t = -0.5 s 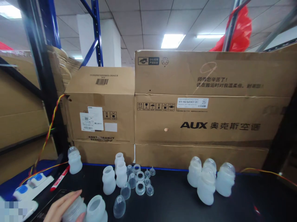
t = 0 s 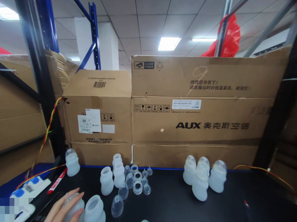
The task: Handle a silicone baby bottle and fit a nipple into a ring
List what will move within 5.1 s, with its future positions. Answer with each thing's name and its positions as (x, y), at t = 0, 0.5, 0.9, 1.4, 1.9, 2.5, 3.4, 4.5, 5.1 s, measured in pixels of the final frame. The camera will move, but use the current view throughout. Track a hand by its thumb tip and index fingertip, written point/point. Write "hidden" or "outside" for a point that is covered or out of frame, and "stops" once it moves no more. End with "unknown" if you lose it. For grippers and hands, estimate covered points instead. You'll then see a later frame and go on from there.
white silicone baby bottle: hidden hidden outside outside outside outside outside (125, 198) outside
clear nipple and ring assembly: hidden hidden (169, 215) outside outside outside outside (130, 180) (162, 220)
clear dome cap: hidden hidden outside outside outside outside outside outside (168, 193)

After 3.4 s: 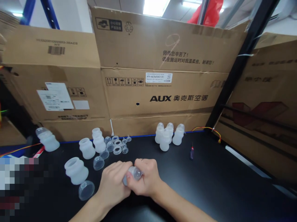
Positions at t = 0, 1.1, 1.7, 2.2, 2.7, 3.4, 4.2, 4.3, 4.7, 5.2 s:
white silicone baby bottle: (128, 179) (98, 155) (121, 182) (119, 180) (118, 179) (117, 192) (110, 196) (108, 198) (113, 189) (118, 178)
clear nipple and ring assembly: (135, 174) (100, 143) (126, 163) (125, 160) (122, 162) (123, 164) (122, 170) (121, 172) (123, 167) (123, 161)
clear dome cap: (86, 190) (104, 200) (134, 148) (127, 155) (124, 157) (125, 160) (124, 166) (123, 168) (125, 163) (125, 158)
left hand: (127, 172)/(133, 172) (104, 150)/(100, 144) (128, 166)/(132, 167) (127, 165)/(131, 166) (131, 170)/(128, 170) (126, 179)/(132, 183) (122, 187)/(130, 189) (118, 190)/(130, 188) (127, 181)/(128, 184) (131, 172)/(130, 162)
right hand: (127, 175)/(139, 177) (102, 208)/(100, 195) (137, 147)/(139, 141) (129, 157)/(128, 149) (126, 160)/(126, 152) (126, 166)/(123, 148) (123, 177)/(118, 162) (122, 181)/(115, 169) (122, 172)/(120, 162) (121, 164)/(121, 154)

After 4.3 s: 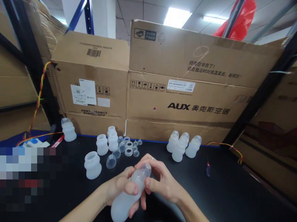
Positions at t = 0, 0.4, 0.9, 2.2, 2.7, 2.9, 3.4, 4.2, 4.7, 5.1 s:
white silicone baby bottle: (127, 199) (129, 190) (133, 180) (193, 154) stops
clear nipple and ring assembly: (142, 174) (142, 169) (141, 163) (197, 142) stops
clear dome cap: (145, 170) (145, 166) (144, 160) (198, 139) stops
clear screw ring: (130, 174) (130, 174) (130, 174) (130, 174) (130, 174) (130, 174) (133, 174) (140, 163) (141, 163) (143, 163)
clear silicone nipple: (136, 152) (136, 152) (136, 152) hidden hidden hidden (131, 152) (135, 159) (138, 162) (142, 162)
left hand: (138, 192)/(148, 194) (146, 185)/(145, 188) (147, 176)/(146, 165) (136, 161)/(137, 155) (141, 163)/(141, 152) (137, 158)/(141, 149) (130, 151)/(133, 150) (137, 161)/(137, 152) (142, 164)/(142, 159) (144, 161)/(143, 163)
right hand: (147, 183)/(136, 169) (146, 174)/(139, 164) (140, 166)/(139, 155) (195, 143)/(205, 139) (192, 147)/(201, 139) (195, 146)/(200, 134) (134, 182)/(130, 172) (142, 163)/(139, 156) (142, 162)/(139, 159) (143, 160)/(140, 158)

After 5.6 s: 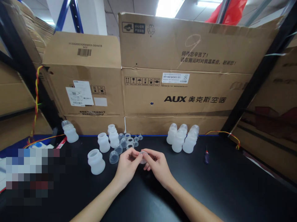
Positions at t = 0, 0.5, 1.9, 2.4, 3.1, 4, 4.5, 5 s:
clear screw ring: (143, 157) (143, 158) (143, 155) (147, 154) (151, 155) (137, 157) (136, 158) (141, 156)
clear silicone nipple: (142, 157) (142, 156) (142, 156) (146, 156) (149, 156) (138, 153) (139, 154) (143, 153)
left hand: (144, 154)/(140, 159) (143, 154)/(140, 158) (144, 155)/(143, 154) (145, 157)/(145, 154) (148, 169)/(152, 152) (137, 154)/(136, 155) (137, 155)/(136, 160) (137, 156)/(142, 149)
right hand: (142, 153)/(140, 153) (142, 154)/(140, 152) (141, 153)/(140, 149) (144, 153)/(143, 152) (150, 155)/(152, 153) (141, 163)/(136, 155) (141, 163)/(136, 156) (142, 157)/(142, 150)

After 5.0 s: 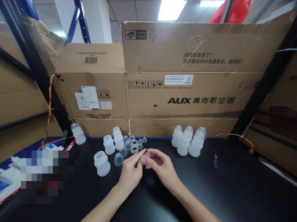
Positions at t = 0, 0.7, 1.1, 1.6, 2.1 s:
clear screw ring: (145, 158) (145, 158) (147, 159) (145, 158) (150, 154)
left hand: (142, 158)/(146, 151) (145, 160)/(148, 151) (146, 160)/(145, 172) (144, 158)/(146, 167) (132, 159)/(132, 158)
right hand: (146, 160)/(146, 152) (148, 162)/(143, 154) (150, 160)/(144, 155) (148, 161)/(143, 153) (150, 152)/(149, 148)

